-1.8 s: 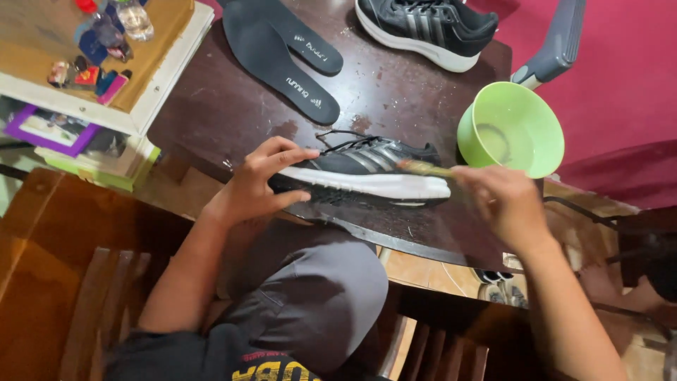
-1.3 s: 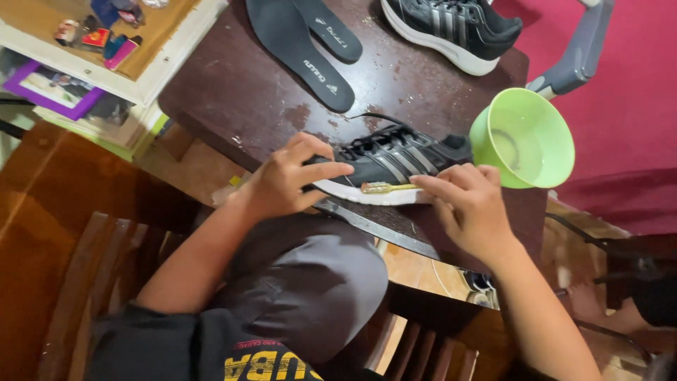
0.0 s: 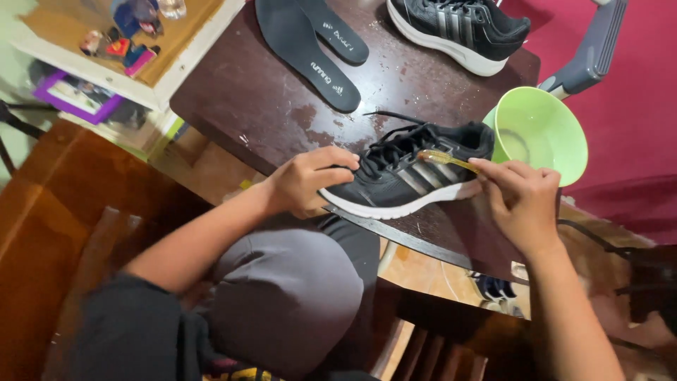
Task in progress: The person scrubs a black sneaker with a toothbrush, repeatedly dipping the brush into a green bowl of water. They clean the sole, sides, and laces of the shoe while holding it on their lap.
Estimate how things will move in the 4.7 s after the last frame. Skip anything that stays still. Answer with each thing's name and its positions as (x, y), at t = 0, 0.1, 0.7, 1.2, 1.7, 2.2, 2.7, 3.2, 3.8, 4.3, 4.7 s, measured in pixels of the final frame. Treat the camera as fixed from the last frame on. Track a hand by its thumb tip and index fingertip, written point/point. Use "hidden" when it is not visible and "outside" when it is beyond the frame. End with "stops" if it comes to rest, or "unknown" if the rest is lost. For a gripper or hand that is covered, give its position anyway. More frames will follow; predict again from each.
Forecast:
black sneaker with white sole: (408, 171) (407, 168) (404, 160) (405, 158) (408, 163) (406, 163) (408, 166) (402, 156) (398, 141) stops
yellow toothbrush: (453, 161) (410, 192) (425, 190) (448, 169) (473, 142) (447, 155) (405, 185) (445, 149) (442, 141) (443, 143) (441, 146)
left hand: (352, 201)/(350, 181) (348, 188)/(349, 177) (335, 184)/(346, 167) (329, 183)/(344, 168) (338, 180)/(344, 170) (328, 181)/(342, 171) (340, 207)/(342, 173) (343, 183)/(342, 161) (327, 176)/(348, 143) (288, 201)/(326, 141) (312, 218)/(333, 145)
right hand: (488, 185)/(469, 166) (450, 205)/(425, 195) (464, 201)/(443, 190) (489, 186)/(466, 178) (506, 171)/(491, 149) (476, 179)/(462, 177) (449, 208)/(423, 191) (468, 179)/(464, 157) (462, 169)/(456, 155) stops

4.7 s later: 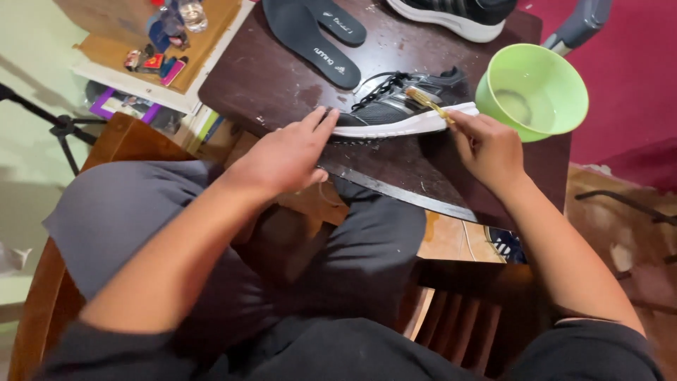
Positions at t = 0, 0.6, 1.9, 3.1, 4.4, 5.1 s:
black sneaker with white sole: (402, 108) (395, 118) (387, 130) stops
yellow toothbrush: (433, 106) (433, 112) (441, 142) (457, 118) (445, 123) (441, 117)
left hand: (322, 179)/(334, 113) (336, 164)/(345, 116) (350, 176)/(342, 150) (347, 181)/(340, 152) (351, 188)/(336, 153) (355, 187)/(344, 154)
right hand: (455, 129)/(446, 113) (456, 131)/(451, 122) (486, 163)/(458, 141) (479, 144)/(466, 125) (479, 140)/(459, 127) (467, 140)/(457, 126)

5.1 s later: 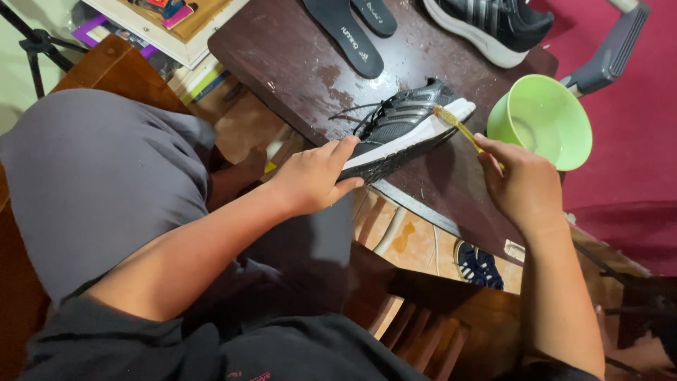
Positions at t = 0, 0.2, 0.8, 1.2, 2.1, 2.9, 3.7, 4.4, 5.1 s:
yellow toothbrush: (462, 129) (461, 128) (451, 143) (486, 121) (406, 157) (436, 151) (456, 140) (429, 164) (475, 138)
left hand: (360, 181)/(355, 144) (359, 180)/(353, 143) (359, 180)/(353, 143) (357, 178)/(356, 141) (348, 165)/(345, 142) (365, 182)/(358, 145) (362, 174)/(360, 138) (362, 183)/(362, 152) (360, 183)/(359, 151)
right hand: (483, 157)/(475, 141) (485, 158)/(476, 141) (489, 170)/(473, 149) (506, 157)/(498, 137) (434, 174)/(418, 164) (463, 180)/(440, 157) (486, 172)/(468, 151) (455, 167)/(443, 165) (503, 151)/(488, 139)

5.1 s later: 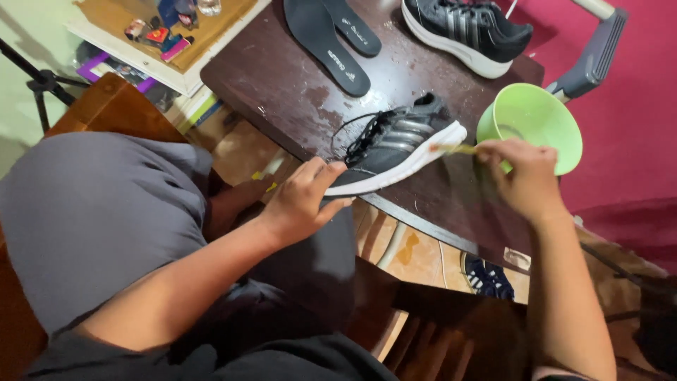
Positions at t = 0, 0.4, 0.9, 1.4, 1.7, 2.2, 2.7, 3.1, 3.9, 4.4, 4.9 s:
black sneaker with white sole: (394, 147) (396, 146) (395, 148) (382, 154) (407, 148) (418, 168) (380, 151) (371, 146) (370, 168) (381, 176) (385, 180)
yellow toothbrush: (461, 149) (450, 154) (414, 170) (455, 174) (490, 176) (542, 136) (555, 126) (554, 127) (533, 119) (400, 218) (400, 224)
left hand: (348, 200)/(346, 169) (347, 200)/(348, 168) (345, 201)/(348, 170) (397, 213)/(378, 177) (434, 208)/(452, 213) (358, 200)/(358, 122) (347, 185)/(334, 137) (324, 176)/(316, 126) (346, 225)/(314, 167) (350, 249)/(331, 179) (349, 250)/(334, 187)
right hand: (490, 161)/(475, 150) (478, 160)/(465, 160) (440, 174)/(428, 170) (462, 189)/(457, 169) (431, 213)/(451, 173) (488, 198)/(487, 156) (570, 151)/(569, 133) (568, 152)/(568, 136) (550, 151)/(547, 129) (439, 228)/(412, 219) (432, 233)/(414, 228)

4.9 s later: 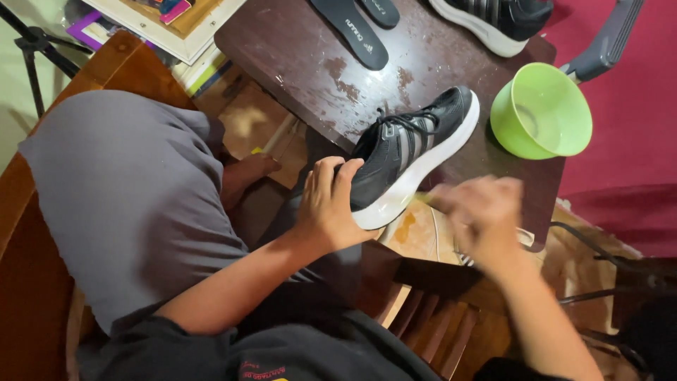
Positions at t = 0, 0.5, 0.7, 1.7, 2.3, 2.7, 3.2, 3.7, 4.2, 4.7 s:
black sneaker with white sole: (409, 155) (404, 152) (401, 150) (382, 144) (383, 142) (382, 146) (400, 153) (405, 146) (412, 146) (408, 149)
yellow toothbrush: (421, 198) (468, 149) (429, 177) (474, 148) (494, 132) (471, 143) (417, 184) (413, 192) (430, 177) (453, 158)
left hand: (369, 223)/(360, 159) (373, 221)/(350, 157) (368, 220)/(346, 154) (323, 192)/(332, 119) (324, 191)/(334, 115) (328, 198)/(332, 120) (368, 207)/(354, 135) (384, 201)/(367, 143) (391, 205)/(371, 153) (374, 215)/(364, 161)
right hand: (453, 207)/(435, 202) (503, 164)/(482, 154) (463, 192)/(447, 180) (492, 178)/(484, 157) (511, 167)/(508, 147) (487, 170)/(481, 155) (444, 198)/(434, 185) (452, 205)/(433, 189) (466, 184)/(454, 178) (475, 177)/(465, 173)

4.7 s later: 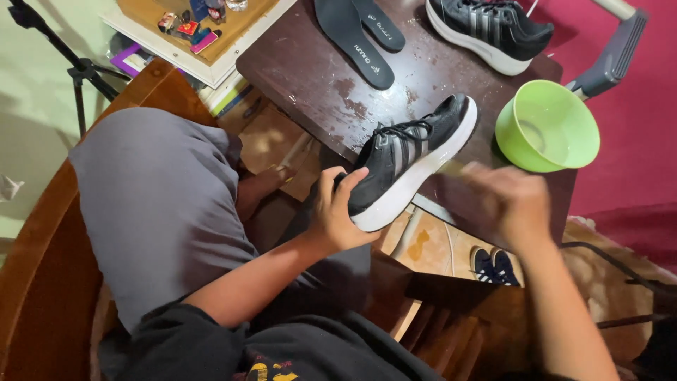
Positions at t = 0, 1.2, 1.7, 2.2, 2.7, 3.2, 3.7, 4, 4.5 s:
black sneaker with white sole: (409, 161) (398, 142) (398, 142) (398, 142) (393, 146) (390, 160) (402, 180) (405, 186) (406, 173)
yellow toothbrush: (453, 168) (444, 149) (444, 152) (443, 151) (441, 158) (410, 182) (431, 171) (449, 166) (465, 151)
right hand: (475, 186)/(465, 182) (466, 176)/(459, 161) (466, 178)/(460, 164) (466, 180)/(458, 165) (461, 184)/(453, 170) (445, 201)/(433, 182) (458, 191)/(445, 174) (469, 198)/(461, 178) (480, 195)/(465, 174)

